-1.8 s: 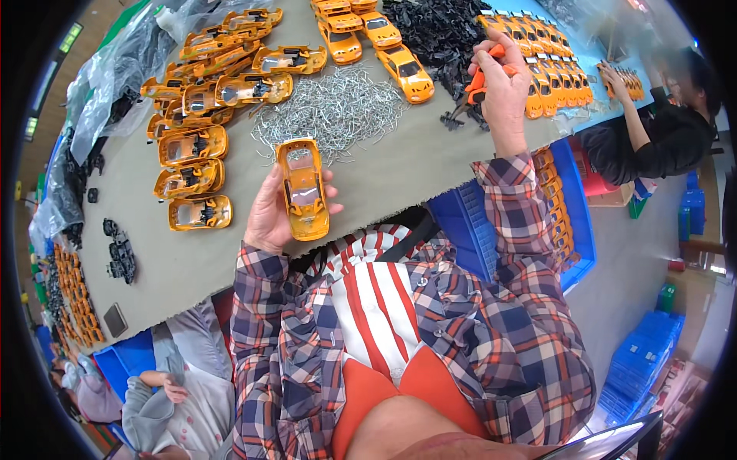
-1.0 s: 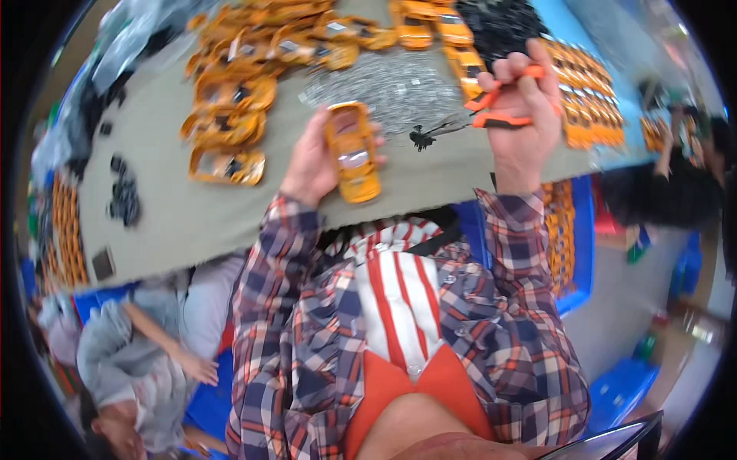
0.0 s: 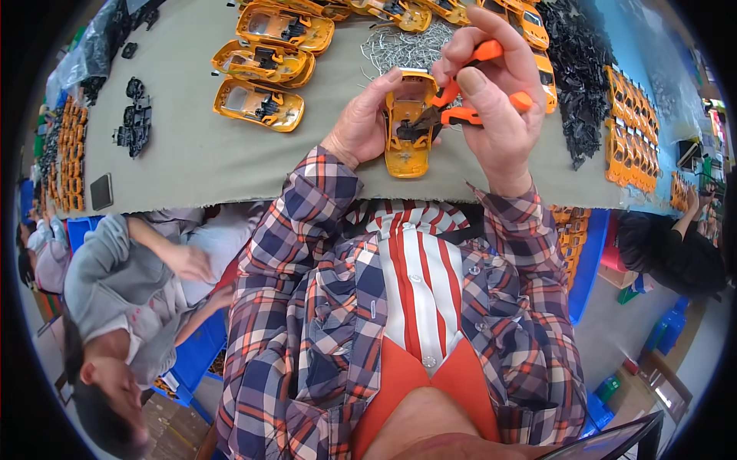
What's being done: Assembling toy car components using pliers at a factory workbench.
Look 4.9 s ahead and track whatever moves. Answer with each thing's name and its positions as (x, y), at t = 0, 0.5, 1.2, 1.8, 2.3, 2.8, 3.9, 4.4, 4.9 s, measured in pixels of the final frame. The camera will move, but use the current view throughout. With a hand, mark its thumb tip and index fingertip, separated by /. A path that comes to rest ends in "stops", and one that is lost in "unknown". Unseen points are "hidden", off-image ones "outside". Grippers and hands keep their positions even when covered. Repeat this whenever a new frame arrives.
orange-handled pliers: (456, 101) (451, 90) (459, 128) (531, 155) (566, 181) (602, 195) (587, 158) (586, 95) (594, 106)
orange toy car shell: (409, 124) (410, 130) (404, 135) outside outside hidden hidden hidden hidden
orange toy car shell: (547, 83) (547, 83) (547, 83) (547, 83) (547, 83) (547, 83) (546, 36) (544, 58) outside
small black plastic part: (408, 131) (410, 137) (404, 143) outside hidden hidden hidden hidden hidden
left hand: (392, 67)/(428, 79) (393, 77)/(433, 86) (395, 84)/(424, 94) outside outside outside outside/(470, 21) (460, 22)/(478, 51) outside
right hand: (475, 64)/(480, 10) (464, 43)/(457, 4) (492, 118)/(535, 46) (561, 150)/(578, 106) (591, 180)/(612, 143) (630, 198)/(644, 169) (626, 168)/(633, 157) (614, 82)/(628, 71) (620, 103)/(634, 81)

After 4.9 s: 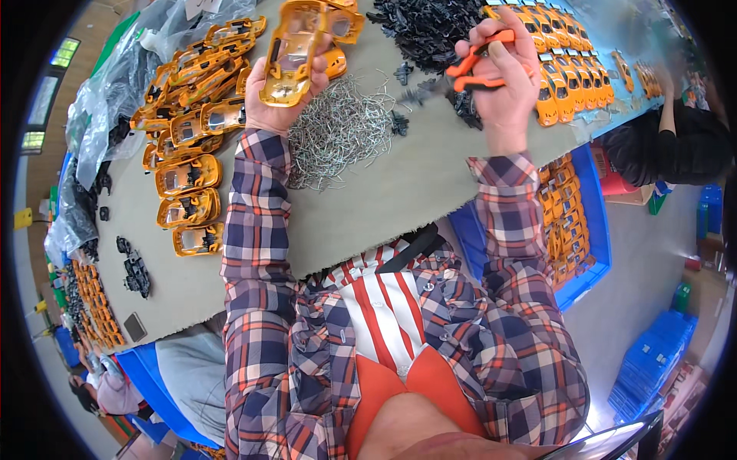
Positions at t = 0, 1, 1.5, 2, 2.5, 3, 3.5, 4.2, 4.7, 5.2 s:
orange-handled pliers: (469, 71) (488, 130) (499, 123) (474, 116) (369, 133) (321, 165) (314, 172) (304, 177) (312, 185) (344, 185)
orange toy car shell: (293, 53) (296, 197) (297, 204) (302, 193) (305, 192) (307, 195) (306, 194) (303, 195) (301, 193) (292, 203)
small black plastic part: hidden (437, 138) (445, 130) (433, 138) (312, 174) (292, 203) (293, 210) (291, 210) (288, 209) (310, 198)
left hand: (274, 52)/(317, 30) (257, 183)/(304, 164) (265, 175)/(311, 168) (267, 161)/(319, 157) (274, 149)/(323, 144) (283, 150)/(327, 142) (282, 152)/(319, 138) (281, 154)/(319, 140) (277, 152)/(311, 139) (269, 163)/(304, 149)
right hand: (495, 47)/(501, 8) (535, 103)/(548, 90) (546, 102)/(558, 96) (506, 81)/(517, 63) (417, 89)/(414, 26) (339, 128)/(323, 73) (313, 133)/(297, 83) (296, 145)/(275, 99) (311, 162)/(296, 111) (387, 197)/(414, 70)

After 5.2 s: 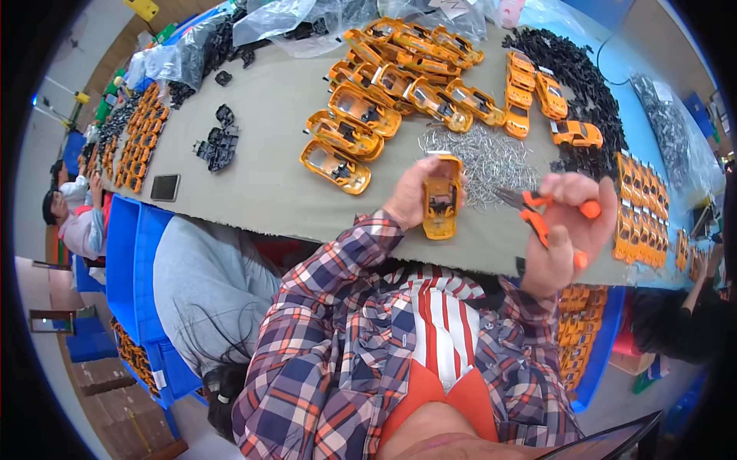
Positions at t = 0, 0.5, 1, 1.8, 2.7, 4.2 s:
orange-handled pliers: (534, 209) (543, 242) (574, 238) (596, 265) (571, 206) (519, 193)
orange toy car shell: (441, 197) (382, 32) hidden hidden hidden hidden
orange toy car shell: (577, 133) (577, 133) (577, 133) (575, 123) (410, 143) (417, 200)
small black plastic part: (550, 195) (550, 195) (550, 195) (550, 195) (550, 195) (458, 197)
left hand: (431, 155)/(460, 165) (353, 6)/(356, 11) (454, 62)/(453, 60) (564, 143)/(563, 114) (360, 124)/(388, 110) (403, 171)/(435, 181)
right hand: (562, 232)/(608, 176) (558, 241)/(578, 206) (597, 241)/(616, 208) (617, 272)/(635, 245) (594, 195)/(613, 175) (588, 189)/(596, 145)

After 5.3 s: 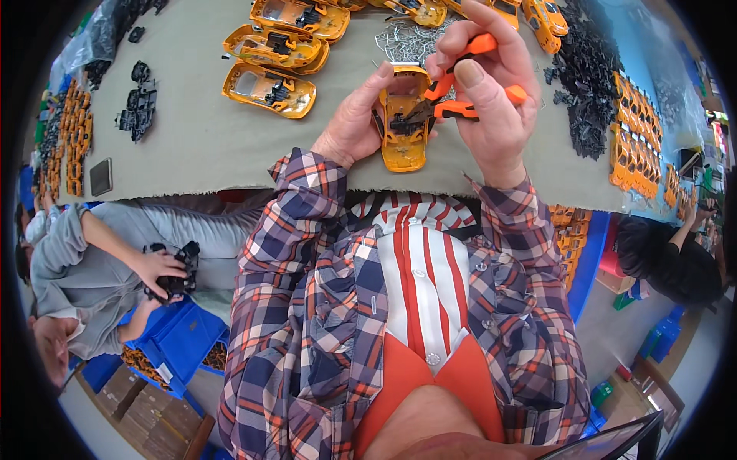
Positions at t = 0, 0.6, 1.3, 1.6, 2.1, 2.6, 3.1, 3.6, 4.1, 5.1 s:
orange-handled pliers: (447, 99) (441, 92) (569, 132) (573, 159) (591, 169) (599, 191) (622, 142) (607, 124) (595, 111) (598, 114)
orange toy car shell: (404, 118) (404, 121) (394, 108) outside hidden hidden hidden hidden hidden hidden
orange toy car shell: outside outside outside outside outside outside outside outside (351, 63) (395, 104)
small black plastic part: hidden hidden hidden hidden (588, 94) (588, 94) (588, 94) (588, 94) (588, 94) (561, 113)
left hand: (380, 61)/(423, 74) (378, 64)/(428, 73) (363, 46)/(409, 59) outside outside outside outside outside (297, 51)/(348, 49) (352, 46)/(410, 65)
right hand: (473, 61)/(472, 3) (465, 43)/outside (578, 156)/(624, 89) (594, 152)/(619, 121) (618, 179)/(631, 151) (626, 190)/(638, 159) (655, 160)/(671, 147) (644, 125)/(653, 130) (629, 109)/(644, 105) (632, 99)/(642, 91)

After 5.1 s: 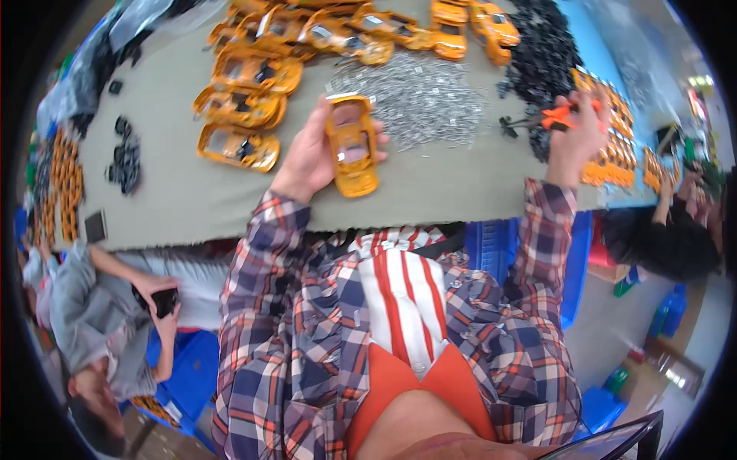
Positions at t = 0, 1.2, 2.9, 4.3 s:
orange-handled pliers: (553, 117) (386, 124) (521, 181) (537, 102)
orange toy car shell: (352, 146) (353, 150) outside hidden
orange toy car shell: outside outside outside (280, 99)
small black plastic part: (508, 127) (341, 159) hidden hidden
left hand: (315, 96)/(368, 105) (327, 94)/(376, 98) outside (251, 66)/(299, 58)
right hand: (585, 96)/(596, 85) (417, 78)/(413, 22) (555, 183)/(571, 138) (584, 84)/(593, 72)

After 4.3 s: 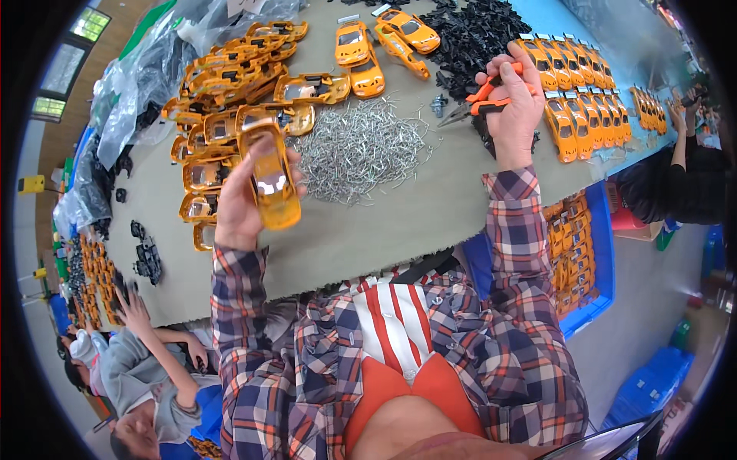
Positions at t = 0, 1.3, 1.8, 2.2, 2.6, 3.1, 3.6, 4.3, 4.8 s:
orange-handled pliers: (479, 101) (510, 92) (352, 174) (343, 185) (340, 189) (331, 194) (329, 192) (329, 205) (437, 190)
orange toy car shell: (269, 175) (337, 198) (339, 198) (342, 201) (338, 202) (337, 203) (340, 202) (338, 198) (218, 127)
small black plastic part: (439, 106) (469, 121) (317, 203) (319, 208) (324, 209) (321, 212) (331, 217) (347, 199) (241, 117)
left hand: (243, 154)/(277, 137) (292, 163)/(341, 156) (299, 162)/(342, 159) (300, 165)/(338, 159) (302, 165)/(330, 158) (303, 168)/(331, 159) (304, 168)/(336, 158) (308, 163)/(337, 158) (179, 119)/(192, 105)
right hand: (511, 65)/(518, 48) (518, 62)/(536, 40) (379, 142)/(373, 89) (363, 158)/(350, 104) (350, 163)/(334, 113) (331, 162)/(319, 106) (316, 160)/(302, 116) (336, 204)/(328, 143) (463, 186)/(482, 116)

